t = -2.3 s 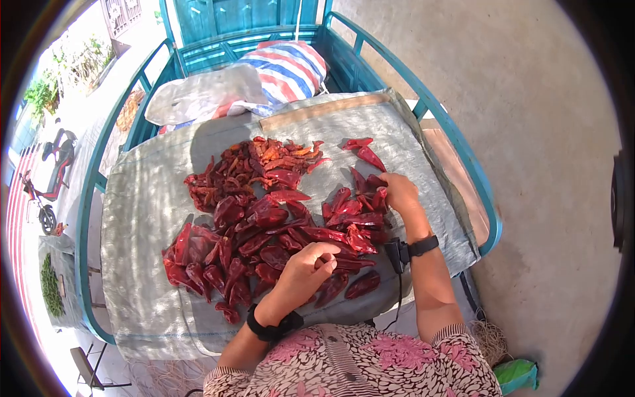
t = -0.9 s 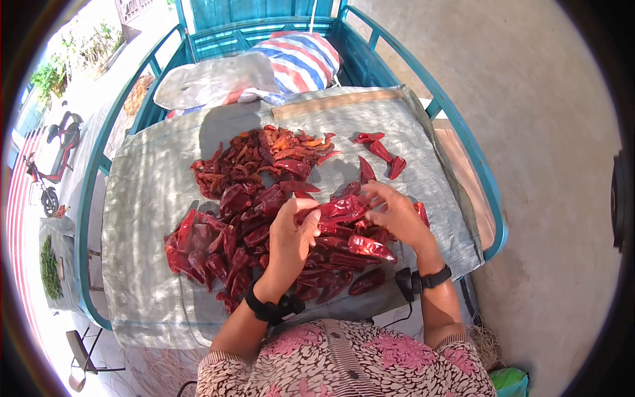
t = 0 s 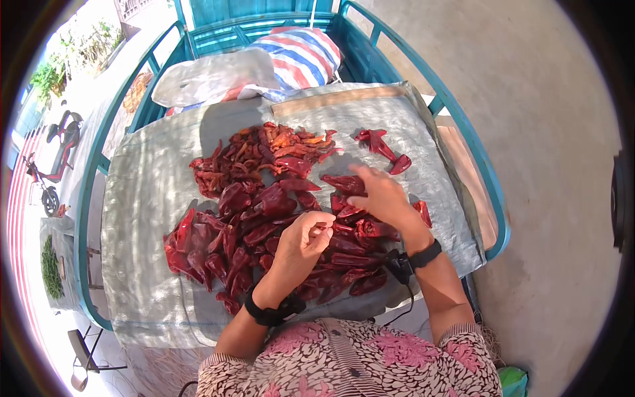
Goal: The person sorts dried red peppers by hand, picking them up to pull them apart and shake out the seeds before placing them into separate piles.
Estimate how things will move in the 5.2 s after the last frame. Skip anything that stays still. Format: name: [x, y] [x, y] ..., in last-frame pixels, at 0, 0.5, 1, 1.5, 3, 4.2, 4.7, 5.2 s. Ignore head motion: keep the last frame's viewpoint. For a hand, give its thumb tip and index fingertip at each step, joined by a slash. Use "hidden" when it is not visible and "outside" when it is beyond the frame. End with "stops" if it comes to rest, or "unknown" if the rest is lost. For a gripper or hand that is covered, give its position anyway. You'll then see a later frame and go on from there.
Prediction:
tapered dried red pepper: [343, 184] [347, 163] stops
tapered dried red pepper: hidden [350, 197] [353, 204] [352, 194] [342, 177] stops
dried red-orange pepper: [422, 212] [422, 212] [422, 212] hidden [400, 214] [390, 184] [387, 192] [383, 194]
left hand: [330, 231]/[333, 219] [325, 233]/[326, 224] [330, 234]/[330, 225] [334, 239]/[334, 227] [349, 250]/[350, 234] [338, 248]/[343, 236] [341, 255]/[342, 242] [346, 261]/[347, 247]
right hand: [353, 195]/[355, 169] [360, 190]/[345, 185] [370, 206]/[359, 191] [374, 199]/[373, 184] [399, 219]/[398, 203] [404, 201]/[411, 184] [418, 188]/[411, 173] [389, 223]/[395, 212]

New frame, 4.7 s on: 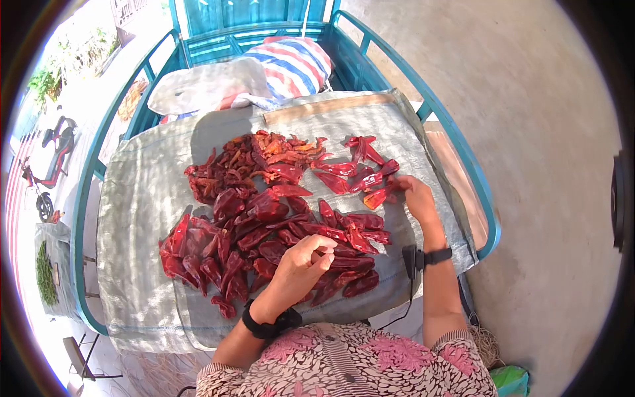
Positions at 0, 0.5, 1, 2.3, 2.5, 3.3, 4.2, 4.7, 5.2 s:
slim dried red pepper: [365, 220] [370, 216] [349, 222] [382, 226] [387, 214] [384, 215] [384, 215] hidden hidden
long dried red pepper: [322, 231] [322, 231] [322, 231] [322, 231] [322, 231] [334, 232] [322, 214] hidden hidden
left hand: [332, 256]/[334, 244] [338, 262]/[338, 249] [343, 279]/[342, 263] [336, 261]/[341, 247] [339, 266]/[342, 254] [316, 232]/[318, 225] [292, 242]/[291, 227] stops
right hand: [407, 192]/[400, 178] [379, 226]/[385, 215] [354, 228]/[361, 220] [384, 238]/[389, 225] [374, 226]/[385, 205] [343, 245]/[344, 222] [327, 227]/[325, 203] [299, 202]/[292, 177] [320, 181]/[308, 160]

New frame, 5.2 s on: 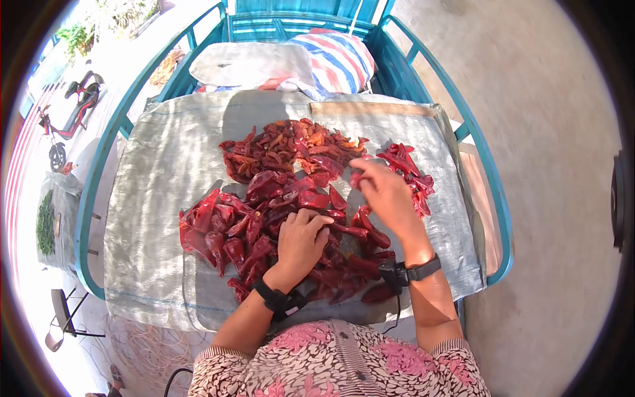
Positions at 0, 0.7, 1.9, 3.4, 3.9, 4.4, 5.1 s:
broad dried red pepper: hidden hidden hidden [313, 192] [350, 222] [382, 198] hidden
left hand: [324, 233]/[329, 222] [324, 232]/[330, 223] [325, 234]/[329, 225] [324, 222]/[322, 201] [338, 226]/[337, 211] [333, 237]/[334, 220] [335, 235]/[330, 220]
right hand: [366, 181]/[358, 158] [369, 224]/[373, 208] [369, 174]/[363, 161] [389, 210]/[396, 194] [360, 233]/[363, 207] [382, 204]/[389, 188] [349, 210]/[346, 203]

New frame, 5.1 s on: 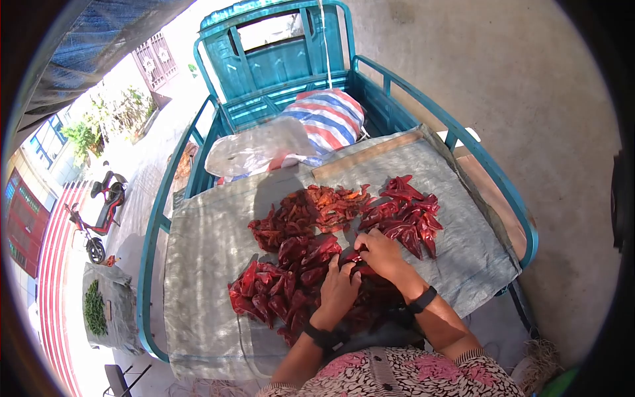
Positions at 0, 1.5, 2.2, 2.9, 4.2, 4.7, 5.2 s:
thin dried red pepper: [351, 258] [369, 262] hidden hidden hidden hidden hidden
shiny dried red pepper: hidden hidden [362, 272] [421, 239] hidden hidden hidden
shiny dried red pepper: hidden hidden hidden [379, 276] [390, 272] [402, 262] hidden
wrinkled dried red pepper: hidden hidden hidden hidden [391, 296] [394, 296] [386, 272]
left hand: [357, 274]/[350, 263] [358, 273]/[353, 264] [352, 269]/[356, 255] [380, 295]/[382, 282] [382, 279]/[380, 262] [385, 304]/[385, 290] [381, 284]/[377, 279]
right hand: [364, 250]/[359, 245] [381, 264]/[383, 250] [380, 275]/[378, 259] [415, 238]/[416, 231] [410, 277]/[404, 266] [415, 261]/[412, 248] [409, 255]/[412, 245]

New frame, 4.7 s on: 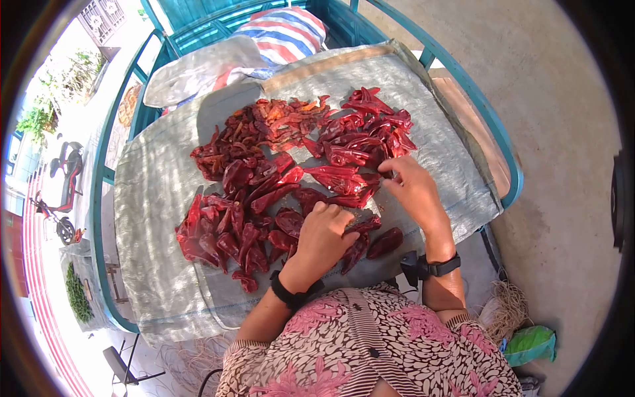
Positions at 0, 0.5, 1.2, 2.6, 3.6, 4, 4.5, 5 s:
wrinkled dried red pepper: [364, 226] [353, 197] [354, 205] [354, 205] hidden hidden hidden hidden
dark oval dried pepper: [384, 242] [384, 242] [384, 242] [376, 185] hidden hidden hidden hidden
smooth dried red pepper: hidden [355, 255] [361, 246] [328, 203] [334, 205] [372, 168] hidden hidden
small dried red pepper: hidden hidden hidden hidden hidden [310, 216] [330, 212] [378, 185]
left hand: [353, 236]/[352, 219] [347, 212]/[341, 206] [356, 256]/[355, 242] [317, 214]/[314, 204] [309, 209]/[303, 193] [315, 224]/[307, 206] [324, 222]/[317, 214] [334, 245]/[320, 238]
right hand: [388, 184]/[384, 168] [381, 176]/[384, 164] [372, 191]/[372, 172] [384, 203]/[387, 171] [348, 205]/[345, 186] [388, 172]/[395, 145] [340, 216]/[336, 199] [368, 190]/[368, 172]

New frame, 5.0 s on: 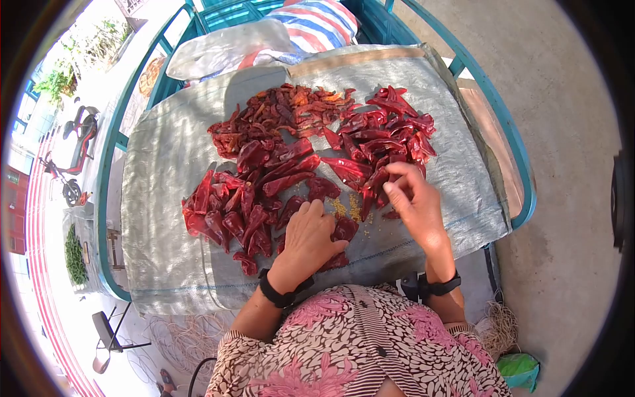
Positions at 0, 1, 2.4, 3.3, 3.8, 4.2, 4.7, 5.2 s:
dark dried red pepper: [343, 230] [359, 205] [334, 204] hidden hidden hidden hidden hidden
small dark dried pepper: [336, 261] [336, 261] [328, 263] [378, 200] hidden hidden hidden hidden
narrow dried red pepper: hidden hidden hidden [312, 254] [305, 245] [307, 248] [346, 236] hidden
left hand: [342, 240]/[328, 230] [345, 219]/[344, 207] [311, 262]/[296, 243] [297, 261]/[288, 243] [300, 263]/[293, 252] [296, 270]/[295, 260] [330, 253]/[331, 238] [300, 238]/[289, 214]
right hand: [384, 188]/[386, 170] [356, 214]/[355, 189] [347, 262]/[340, 241] [381, 208]/[378, 186] [365, 245]/[355, 230] [360, 245]/[351, 228] [351, 233]/[346, 224] [343, 232]/[332, 200]

